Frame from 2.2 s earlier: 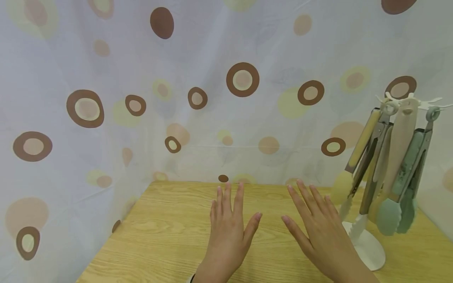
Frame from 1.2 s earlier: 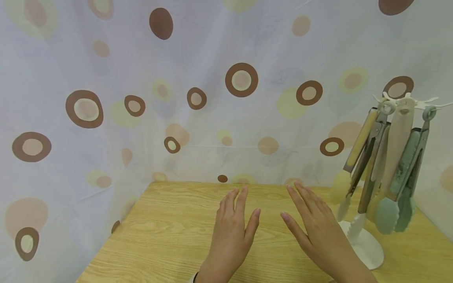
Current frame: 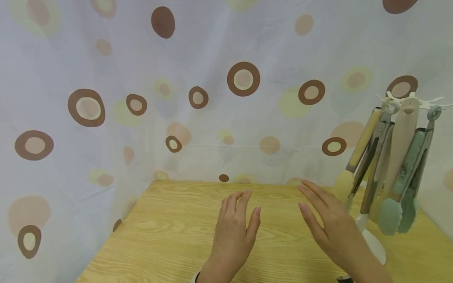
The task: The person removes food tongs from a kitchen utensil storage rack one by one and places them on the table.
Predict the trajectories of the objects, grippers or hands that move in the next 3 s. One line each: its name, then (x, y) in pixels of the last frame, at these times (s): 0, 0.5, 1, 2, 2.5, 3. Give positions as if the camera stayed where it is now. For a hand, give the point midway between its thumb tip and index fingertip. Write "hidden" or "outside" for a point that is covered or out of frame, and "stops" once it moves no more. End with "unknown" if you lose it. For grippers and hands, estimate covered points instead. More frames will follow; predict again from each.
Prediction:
right hand: (300, 193) (318, 183) (353, 164) unknown

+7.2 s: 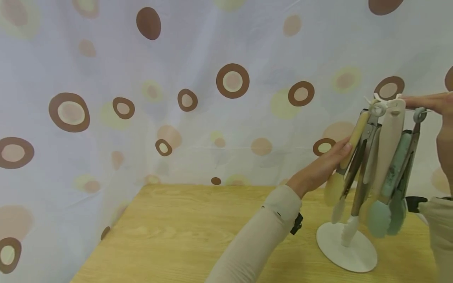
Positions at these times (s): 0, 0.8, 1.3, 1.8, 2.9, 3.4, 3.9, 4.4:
yellow silicone tongs: (346, 156) (345, 156) (343, 156) (339, 155) (335, 152) (330, 151) (323, 154) (313, 158)
left hand: (352, 142) (353, 141) (347, 148) (343, 148) (339, 141) (332, 138) (324, 140) (313, 143)

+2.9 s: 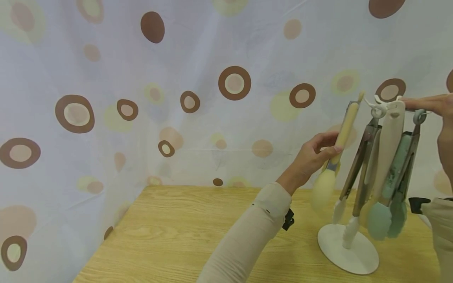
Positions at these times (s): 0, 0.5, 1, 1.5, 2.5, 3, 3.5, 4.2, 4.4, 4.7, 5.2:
yellow silicone tongs: (336, 153) (330, 153) (324, 155) (314, 159) (281, 171) (256, 178) (237, 187) (220, 199) (215, 202) (211, 207) (204, 213)
left hand: (339, 143) (333, 139) (325, 141) (314, 145) (285, 157) (262, 165) (245, 173) (230, 184) (225, 187) (220, 193) (214, 201)
right hand: (416, 97) (419, 106) unknown

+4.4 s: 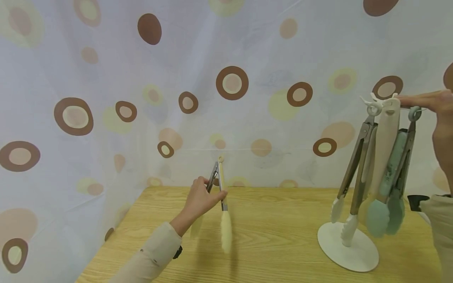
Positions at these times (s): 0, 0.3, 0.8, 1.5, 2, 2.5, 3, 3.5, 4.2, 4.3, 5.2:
yellow silicone tongs: (214, 201) (211, 206) (204, 213) (196, 222) (196, 222) (197, 225) (197, 228) (197, 229) stops
left hand: (224, 187) (220, 193) (213, 201) (206, 207) (204, 209) (205, 211) (206, 216) (206, 217) (207, 218) (208, 219) (230, 204)

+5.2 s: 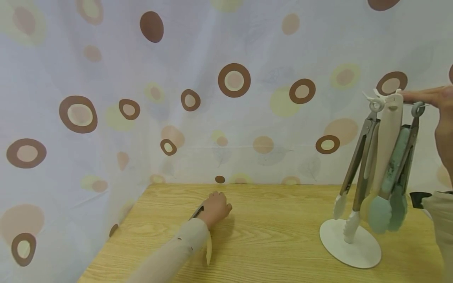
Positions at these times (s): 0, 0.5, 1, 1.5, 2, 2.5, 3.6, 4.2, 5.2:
gray steel tongs with white tips: (360, 168) (360, 168) (360, 168) (360, 168) (360, 168) (360, 168) (350, 168) (345, 164) (310, 165)
left hand: (232, 201) (263, 182) (299, 171) (335, 168) (355, 165) (362, 165) (352, 163) (349, 160) (314, 159)

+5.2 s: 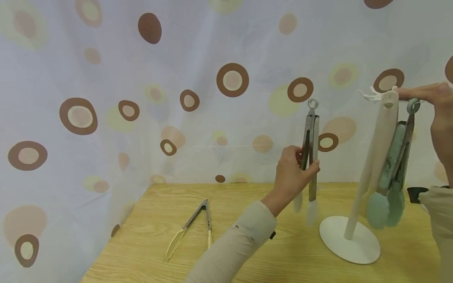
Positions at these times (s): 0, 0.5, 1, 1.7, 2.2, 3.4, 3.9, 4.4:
gray steel tongs with white tips: (309, 163) (290, 165) (272, 165) (252, 173) (239, 180) (228, 206) (228, 210) (229, 214)
left hand: (313, 157) (295, 158) (278, 160) (258, 165) (246, 167) (237, 186) (236, 186) (238, 196)

